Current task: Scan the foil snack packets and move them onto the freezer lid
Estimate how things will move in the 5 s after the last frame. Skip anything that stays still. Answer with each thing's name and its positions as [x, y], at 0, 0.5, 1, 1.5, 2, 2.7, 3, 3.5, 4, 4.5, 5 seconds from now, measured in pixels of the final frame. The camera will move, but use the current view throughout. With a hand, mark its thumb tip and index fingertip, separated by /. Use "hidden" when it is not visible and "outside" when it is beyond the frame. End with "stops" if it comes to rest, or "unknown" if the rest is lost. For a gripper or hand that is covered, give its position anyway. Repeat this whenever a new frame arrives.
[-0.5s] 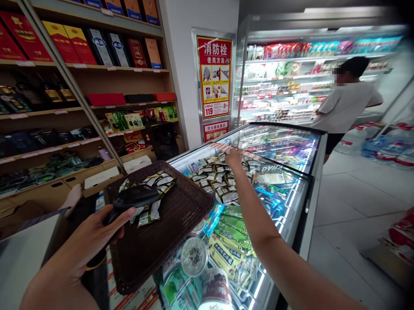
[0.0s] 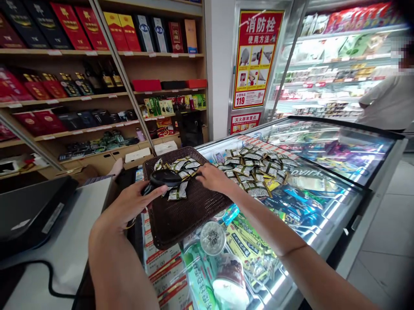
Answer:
black handheld barcode scanner: [164, 178] [162, 180] [164, 173] [172, 172] [176, 172] [160, 173] [154, 173] [162, 173] [178, 169] [154, 171] [139, 176]
white and gold foil snack packet: [178, 191] [175, 195] [194, 176] [208, 168] [209, 171] [243, 154] hidden hidden hidden hidden hidden
white and gold foil snack packet: hidden hidden hidden hidden hidden [171, 184] [172, 185] [208, 171] [218, 164] [250, 171] hidden
left hand: [169, 190]/[162, 192] [169, 190]/[160, 196] [170, 183]/[161, 193] [173, 184]/[165, 192] [177, 185]/[170, 193] unknown
right hand: [197, 176]/[198, 175] [179, 196]/[187, 195] [200, 180]/[201, 175] [208, 172]/[214, 166] [210, 175]/[213, 168] [239, 156]/[242, 148] [175, 179]/[182, 183] [213, 164]/[216, 164] [225, 158]/[230, 159] [251, 157]/[249, 157] unknown

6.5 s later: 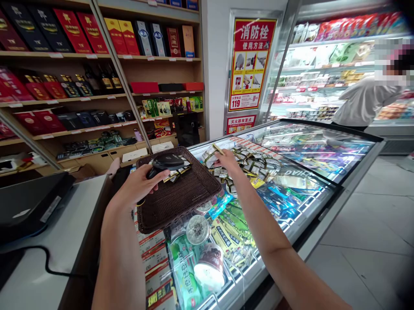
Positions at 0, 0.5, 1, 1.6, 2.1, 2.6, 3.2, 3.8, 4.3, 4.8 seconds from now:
black handheld barcode scanner: [166, 163] [124, 169] [120, 169] [157, 163] [167, 162] [143, 162] [114, 172] [133, 165] [170, 167] [169, 166]
white and gold foil snack packet: hidden [147, 171] [145, 173] [196, 164] [199, 162] [235, 155] hidden hidden hidden hidden
white and gold foil snack packet: hidden hidden hidden hidden hidden hidden [156, 169] [185, 165] [206, 165] [213, 160]
left hand: [171, 171]/[162, 178] [133, 176]/[124, 185] [126, 176]/[120, 187] [160, 171]/[152, 182] [171, 172]/[161, 182] [151, 170]/[140, 182] [123, 176]/[116, 189] [138, 174]/[130, 187] [172, 176]/[163, 183] [173, 176]/[162, 185]

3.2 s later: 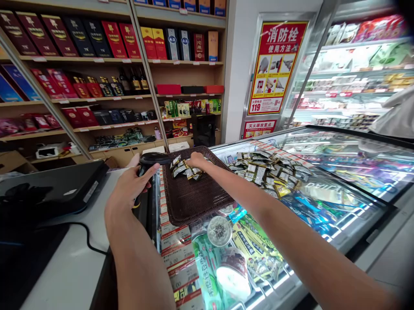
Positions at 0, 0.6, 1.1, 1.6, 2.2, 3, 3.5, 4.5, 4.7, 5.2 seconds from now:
black handheld barcode scanner: [154, 159] [173, 155] [207, 160] [206, 158] [184, 159] [167, 162] [205, 162] [202, 160] [190, 159] [165, 162]
white and gold foil snack packet: [181, 164] [213, 161] [236, 163] [243, 158] [267, 182] hidden hidden hidden hidden hidden
white and gold foil snack packet: hidden hidden hidden hidden [203, 171] [190, 172] [252, 167] hidden hidden hidden
left hand: [163, 164]/[153, 176] [179, 163]/[168, 175] [210, 168]/[198, 175] [211, 168]/[197, 176] [190, 167]/[178, 177] [173, 171]/[164, 177] [208, 171]/[199, 177] [207, 169]/[193, 177] [197, 167]/[184, 176] [172, 170]/[163, 179]
right hand: [187, 163]/[191, 163] [218, 155]/[219, 157] [244, 155]/[248, 158] [251, 152]/[257, 155] [269, 172]/[273, 172] [193, 175]/[196, 172] [243, 155]/[242, 157] unknown

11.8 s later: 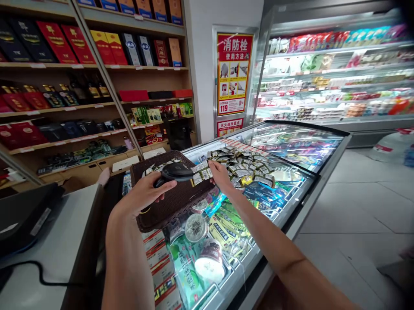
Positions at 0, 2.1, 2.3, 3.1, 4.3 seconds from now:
black handheld barcode scanner: [176, 172] [116, 180] [116, 180] [162, 162] [180, 179]
white and gold foil snack packet: hidden hidden [150, 174] [183, 190] [213, 175]
left hand: [178, 182]/[168, 189] [124, 187]/[119, 197] [122, 189]/[117, 199] [172, 180]/[166, 178] [181, 196]/[175, 196]

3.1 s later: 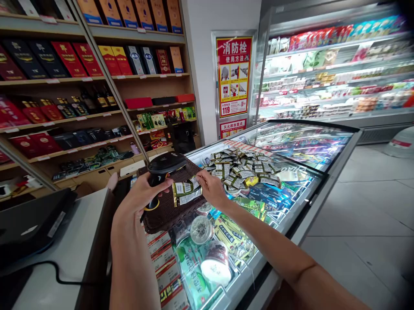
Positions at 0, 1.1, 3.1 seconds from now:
black handheld barcode scanner: [166, 164] [183, 181] [139, 180]
white and gold foil snack packet: [186, 191] [216, 176] hidden
left hand: [176, 182]/[169, 180] [184, 197]/[179, 197] [147, 189]/[143, 193]
right hand: [197, 177]/[196, 181] [223, 161]/[222, 165] [190, 171]/[190, 178]

